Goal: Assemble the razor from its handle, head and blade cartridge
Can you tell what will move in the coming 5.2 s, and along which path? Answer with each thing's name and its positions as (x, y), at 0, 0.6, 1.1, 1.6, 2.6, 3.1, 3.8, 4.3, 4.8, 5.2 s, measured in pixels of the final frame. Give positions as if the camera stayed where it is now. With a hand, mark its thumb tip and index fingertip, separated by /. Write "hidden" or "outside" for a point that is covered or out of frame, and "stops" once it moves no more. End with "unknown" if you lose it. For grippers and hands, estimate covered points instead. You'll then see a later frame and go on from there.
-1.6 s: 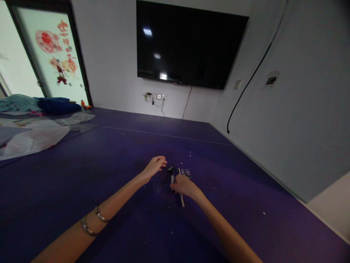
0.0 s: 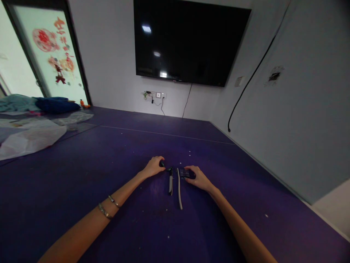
small dark razor head: (162, 163) (162, 164) (169, 165) (181, 167) (180, 164) (186, 170) (185, 172) (185, 173) (189, 171) hidden
left hand: (164, 168)/(166, 161) (164, 167)/(165, 162) (172, 157)/(171, 152) (180, 165)/(182, 165) (177, 165)/(179, 164) (181, 178)/(184, 165) (185, 179)/(185, 173) (184, 179)/(185, 175) (185, 172)/(187, 164) (170, 182)/(167, 183)
right hand: (187, 179)/(184, 169) (189, 177)/(187, 164) (191, 166)/(188, 159) (183, 169)/(179, 156) (186, 166)/(183, 164) (191, 171)/(187, 170) (189, 173)/(185, 172) (190, 172)/(186, 171) (193, 169)/(190, 168) (192, 169)/(189, 169)

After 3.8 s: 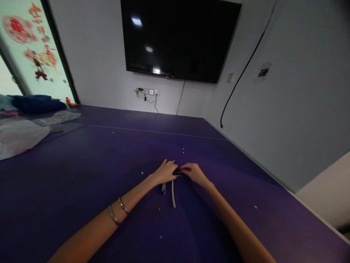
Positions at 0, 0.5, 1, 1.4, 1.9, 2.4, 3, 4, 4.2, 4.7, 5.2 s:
razor with grey and black handle: (164, 187) (164, 187) (164, 187) (164, 182) (164, 178) (165, 176) (169, 173) (229, 183) (228, 182) (227, 181) (244, 197)
long curved white handle: (172, 188) (172, 188) (172, 188) (172, 188) (172, 188) (172, 188) (172, 188) (173, 185) (173, 186) (171, 183) (190, 179)
left hand: (178, 176)/(179, 170) (177, 177)/(179, 172) (178, 170)/(180, 161) (164, 181)/(161, 182) (167, 184)/(163, 184) (166, 180)/(162, 185) (172, 176)/(167, 179) (174, 188)/(169, 190) (173, 188)/(169, 190) (169, 185)/(167, 188) (186, 180)/(183, 184)
right hand: (183, 170)/(178, 170) (183, 169)/(180, 169) (186, 166)/(184, 166) (186, 167)/(183, 167) (186, 168)/(183, 167) (186, 166)/(183, 164) (169, 167)/(171, 164) (224, 178)/(224, 181) (223, 177)/(223, 181) (223, 177)/(220, 175) (196, 166)/(195, 163)

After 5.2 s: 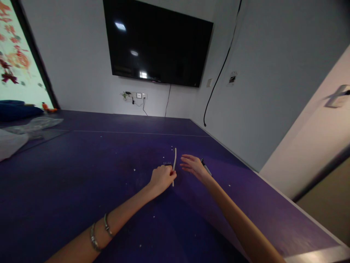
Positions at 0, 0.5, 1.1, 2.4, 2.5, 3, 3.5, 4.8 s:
long curved white handle: (174, 166) (188, 166) (216, 170) (214, 170) stops
clear blade cartridge tray: (168, 164) (168, 164) (168, 164) (167, 167) (168, 166) (183, 175) (201, 164) hidden
left hand: (173, 172)/(171, 176) (183, 173)/(178, 176) (165, 168)/(165, 171) (166, 169)/(167, 161) (166, 170)/(168, 161) (181, 181)/(184, 164) (176, 174)/(175, 163) (164, 174)/(165, 168)
right hand: (182, 159)/(182, 157) (189, 160)/(188, 157) (212, 165)/(212, 166) (208, 166)/(207, 167) (203, 167)/(201, 166) (188, 187)/(182, 171) (203, 169)/(200, 157) unknown

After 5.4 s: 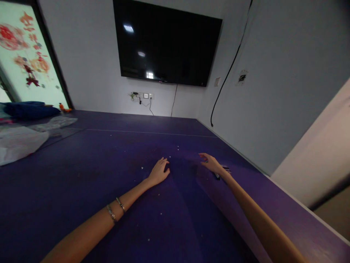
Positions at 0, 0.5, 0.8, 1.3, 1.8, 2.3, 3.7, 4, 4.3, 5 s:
razor with grey and black handle: (217, 175) (217, 175) (217, 175) (217, 175) (217, 175) (217, 175) (208, 166) (188, 161) (177, 161) (160, 167)
left hand: (168, 169)/(169, 164) (143, 162)/(143, 161) (143, 164)/(142, 162) (143, 166)/(142, 162) (143, 166)/(142, 162) (142, 166)/(141, 162) (144, 162)/(146, 159) (173, 163)/(172, 165) (181, 164)/(177, 173) (162, 166)/(160, 170)
right hand: (202, 162)/(199, 154) (184, 169)/(183, 164) (184, 169)/(183, 164) (185, 169)/(183, 164) (185, 169)/(183, 164) (186, 167)/(184, 164) (213, 174)/(213, 176) (195, 170)/(194, 173) (184, 172)/(183, 174) (192, 173)/(192, 175)

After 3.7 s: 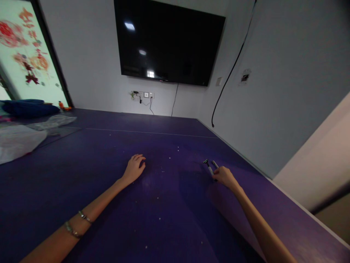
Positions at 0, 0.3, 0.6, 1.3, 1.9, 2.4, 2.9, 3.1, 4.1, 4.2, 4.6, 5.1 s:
razor with grey and black handle: (210, 169) (189, 164) (177, 164) (160, 169) (156, 170) stops
long curved white handle: (216, 164) (216, 164) (216, 164) (216, 164) (216, 164) (221, 174) (219, 172) (216, 171) (168, 169) stops
left hand: (144, 163)/(146, 160) (173, 165)/(172, 167) (182, 166)/(178, 175) (162, 167)/(159, 172) (158, 168)/(155, 169) (159, 171)/(153, 173) (158, 171)/(155, 174) (158, 172)/(154, 175) (158, 166)/(154, 172) (158, 167)/(154, 172) (157, 164)/(155, 171) (153, 164)/(151, 169)
right hand: (214, 176)/(214, 178) (195, 173)/(194, 175) (185, 174)/(183, 176) (193, 176)/(192, 178) (211, 178)/(212, 185) (224, 175)/(226, 179) (221, 177)/(225, 183) (218, 177)/(222, 183) (168, 173)/(171, 176) (167, 173)/(171, 175) (170, 171)/(174, 174) (219, 170)/(213, 163)

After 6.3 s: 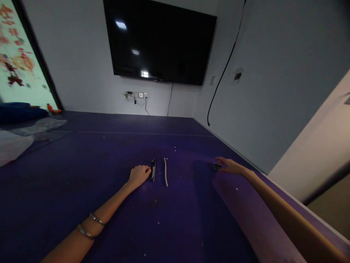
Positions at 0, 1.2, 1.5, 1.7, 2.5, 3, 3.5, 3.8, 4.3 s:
clear blade cartridge tray: (218, 166) (176, 167) stops
left hand: (150, 168)/(148, 173) (150, 169)/(149, 173) (150, 169)/(149, 173) (150, 169)/(149, 174) (144, 164)/(144, 165) (137, 164)/(136, 161) stops
right hand: (221, 170)/(214, 159) (179, 172)/(173, 160) (178, 172)/(173, 160) (178, 172)/(173, 161) (198, 167)/(194, 160) (199, 168)/(197, 163) stops

